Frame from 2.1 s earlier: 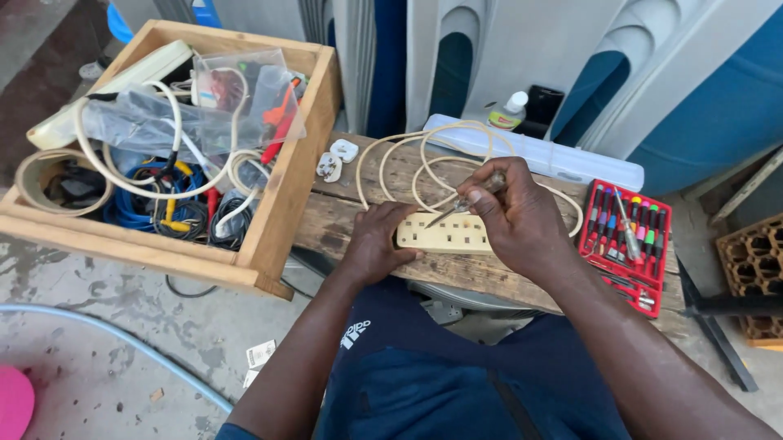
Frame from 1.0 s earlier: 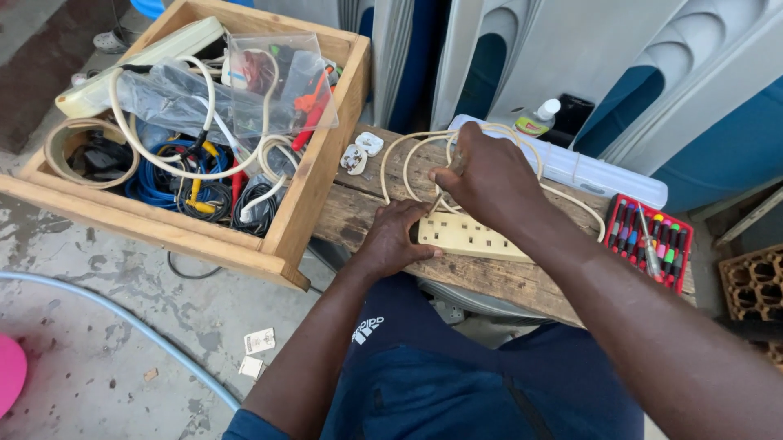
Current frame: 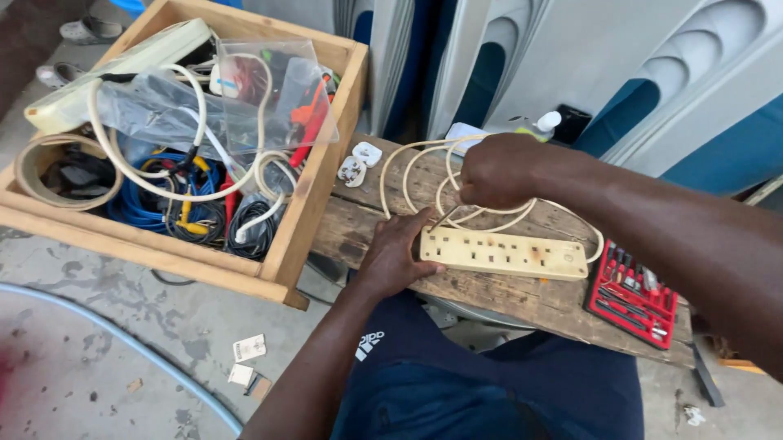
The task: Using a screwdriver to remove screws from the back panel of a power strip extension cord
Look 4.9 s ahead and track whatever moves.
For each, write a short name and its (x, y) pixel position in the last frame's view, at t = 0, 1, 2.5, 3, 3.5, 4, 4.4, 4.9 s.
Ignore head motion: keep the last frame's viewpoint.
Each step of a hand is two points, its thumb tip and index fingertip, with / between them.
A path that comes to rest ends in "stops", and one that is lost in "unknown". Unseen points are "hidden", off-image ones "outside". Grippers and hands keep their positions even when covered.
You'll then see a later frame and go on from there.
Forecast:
cream power strip with cord: (503, 253) (501, 254) (503, 256) (500, 256) (501, 262) (506, 252) (498, 224) (484, 206)
silver metal screwdriver: (450, 213) (459, 222) (446, 229) (439, 225) (444, 226) (516, 242) (480, 240) (484, 238)
left hand: (441, 276)/(431, 210) (440, 272)/(432, 213) (439, 274)/(431, 211) (439, 273)/(429, 210) (439, 274)/(438, 220) (453, 274)/(442, 216) (457, 201)/(433, 158) (407, 128)/(464, 138)
right hand: (454, 199)/(476, 197) (471, 218)/(497, 224) (471, 230)/(488, 229) (452, 208)/(469, 214) (458, 219)/(478, 220) (540, 268)/(523, 265) (504, 263)/(475, 256) (505, 263)/(468, 260)

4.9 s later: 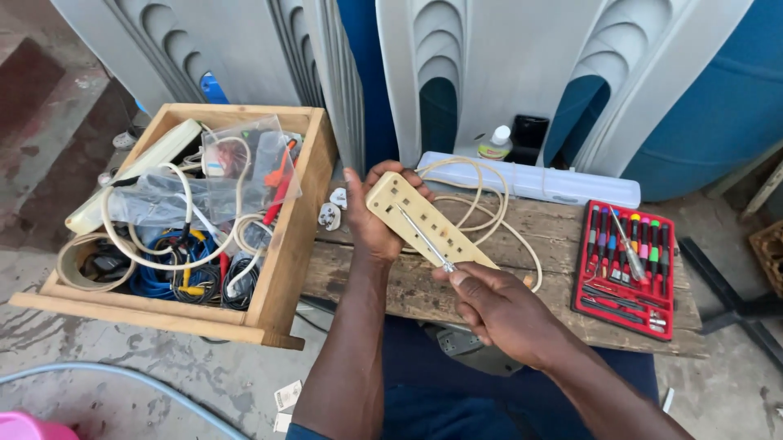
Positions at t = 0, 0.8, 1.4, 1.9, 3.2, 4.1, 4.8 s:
cream power strip with cord: (431, 227) (428, 219) (437, 227) (432, 233) (425, 237) (418, 246) (421, 236)
silver metal screwdriver: (440, 257) (452, 270) (464, 263) (461, 251) (458, 241) (442, 244) (456, 236)
left hand: (346, 174)/(400, 172) (376, 174)/(405, 166) (390, 178)/(418, 171) (390, 177)/(416, 173) (378, 181)/(404, 173) (374, 184)/(399, 176) (372, 180)/(397, 170)
right hand: (459, 277)/(432, 279) (479, 280)/(439, 299) (496, 272)/(467, 301) (498, 284)/(499, 256) (474, 267)/(495, 269) (462, 255)/(494, 257) (470, 251)/(495, 279)

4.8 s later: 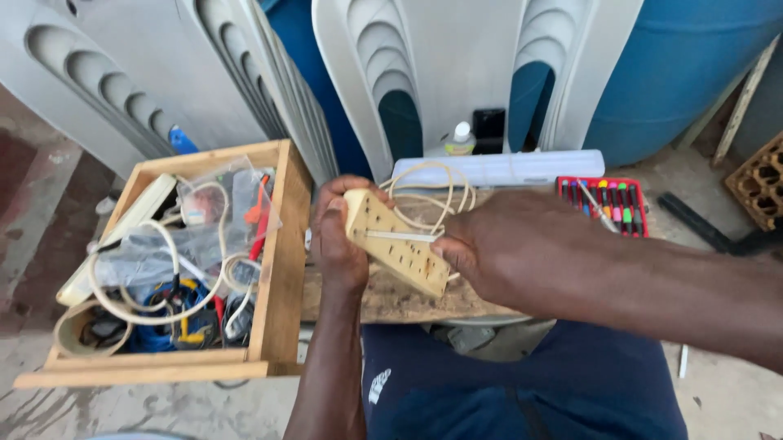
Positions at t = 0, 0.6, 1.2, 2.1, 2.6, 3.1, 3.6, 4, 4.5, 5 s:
cream power strip with cord: (396, 244) (393, 246) (386, 244) (388, 246) (390, 244) (389, 247) (386, 244) (385, 251) (389, 260) (390, 253)
silver metal screwdriver: (426, 238) (437, 249) (393, 242) (402, 234) (422, 228) (406, 228) (407, 231) (378, 190) (354, 192) (401, 203)
left hand: (339, 202)/(362, 188) (334, 207)/(359, 193) (331, 206)/(354, 192) (329, 207)/(352, 193) (332, 206)/(355, 191) (330, 205)/(352, 190) (323, 204)/(345, 188) (324, 208)/(343, 189) (331, 215)/(346, 194) (317, 223)/(333, 201)
right hand: (440, 250)/(470, 272) (441, 232)/(432, 274) (439, 265)/(425, 248) (453, 253)/(450, 251) (429, 246)/(472, 240) (424, 239)/(457, 211) (455, 239)/(431, 221) (376, 219)/(378, 228) (357, 238)/(367, 245) (407, 226)/(401, 221)

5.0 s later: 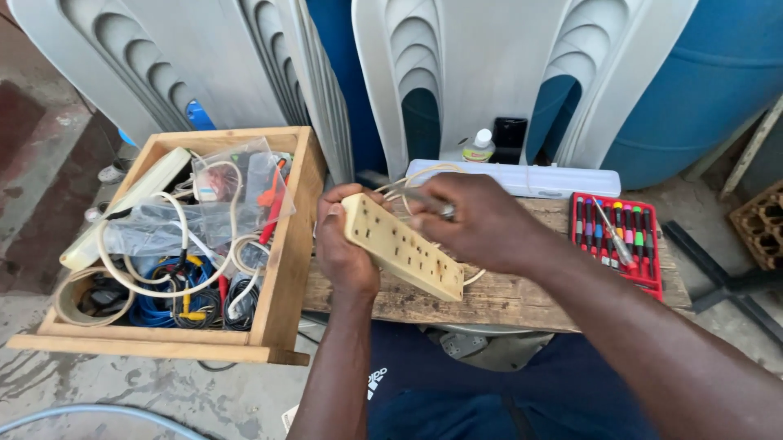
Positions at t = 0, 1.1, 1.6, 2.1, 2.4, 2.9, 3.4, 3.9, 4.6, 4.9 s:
cream power strip with cord: (403, 248) (407, 258) (420, 262) (411, 259) (417, 259) (430, 257) (438, 252) (438, 250) (449, 248) (446, 252)
silver metal screwdriver: (422, 199) (628, 248) (505, 267) (438, 266) (445, 269) (474, 270) (481, 253) (488, 233) (499, 235) (491, 229)
left hand: (332, 210)/(350, 190) (345, 225)/(336, 216) (327, 226)/(354, 206) (350, 229)/(369, 214) (360, 231)/(377, 215) (377, 231)/(392, 212) (397, 223)/(408, 205) (408, 205)/(422, 193) (423, 203)/(437, 193) (418, 199)/(432, 191)
right hand: (426, 223)/(420, 217) (623, 276)/(620, 267) (532, 290)/(512, 267) (463, 275)/(436, 264) (470, 276)/(444, 263) (491, 262)/(461, 283) (513, 263)/(478, 254) (516, 254)/(487, 227) (525, 239)/(485, 260) (509, 239)/(502, 264)

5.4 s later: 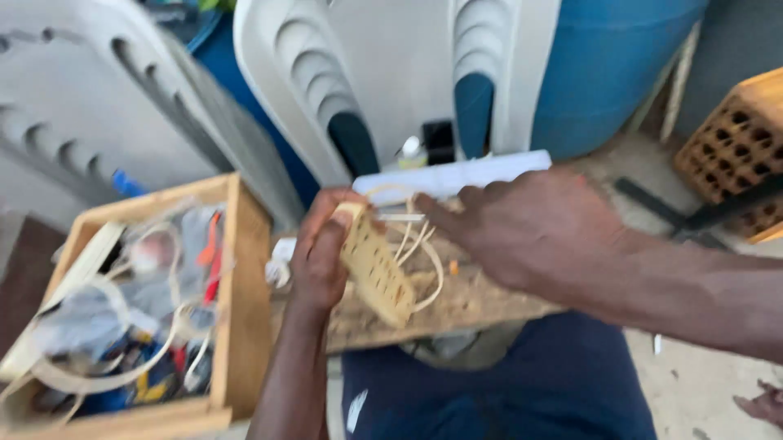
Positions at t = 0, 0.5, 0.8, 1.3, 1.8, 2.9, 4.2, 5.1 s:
cream power strip with cord: (376, 265) (378, 269) (379, 272) (383, 258) (409, 290) (425, 307) (434, 305) (407, 304)
silver metal screwdriver: (410, 218) (425, 234) (425, 221) (417, 213) (471, 250) (403, 299) (428, 301) (367, 295)
left hand: (346, 219)/(367, 211) (344, 215)/(363, 201) (346, 212)/(365, 201) (325, 217)/(331, 196) (328, 266)/(329, 254) (395, 336)/(370, 293) stops
right hand: (468, 240)/(422, 190) (457, 238)/(444, 271) (449, 229)/(452, 237) (430, 236)/(418, 206) (490, 275)/(478, 255) (410, 302)/(410, 294) (435, 297)/(437, 292) (373, 294)/(402, 295)

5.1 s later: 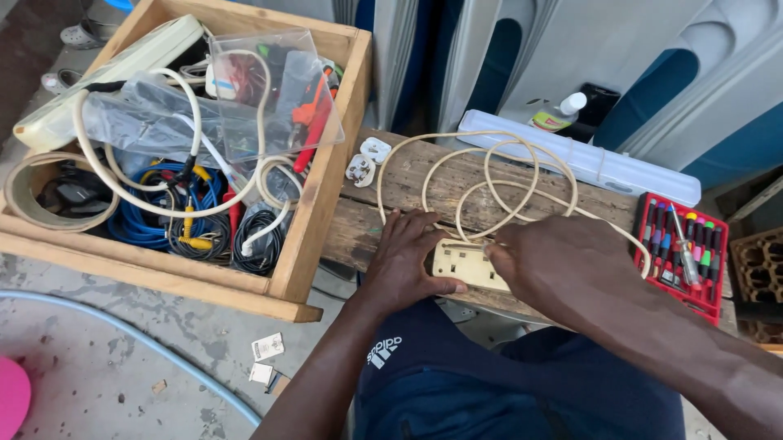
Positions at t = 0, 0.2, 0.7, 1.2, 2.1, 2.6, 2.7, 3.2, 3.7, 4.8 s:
cream power strip with cord: (489, 269) (493, 282) (534, 283) (537, 278) (523, 280) (548, 269) (550, 270) (544, 272) (520, 273) (541, 277)
silver metal screwdriver: (475, 246) (450, 239) (457, 241) (464, 242) (463, 236) (462, 231) (468, 230) (466, 224) (463, 218) hidden
left hand: (463, 292)/(446, 239) (466, 295)/(448, 239) (469, 295)/(447, 239) (469, 295)/(450, 242) (458, 245)/(463, 235) (463, 280)/(460, 227) (460, 294)/(453, 232) (462, 295)/(445, 237) (461, 296)/(446, 236) (461, 296)/(440, 244)
right hand: (490, 249)/(514, 263) (471, 234)/(484, 249) (454, 249)/(472, 264) (493, 239)/(504, 234) (426, 230)/(434, 225) (498, 150)/(490, 207) (508, 151)/(501, 206) (471, 166)/(477, 217) (460, 155)/(479, 199) (469, 172)/(457, 218)

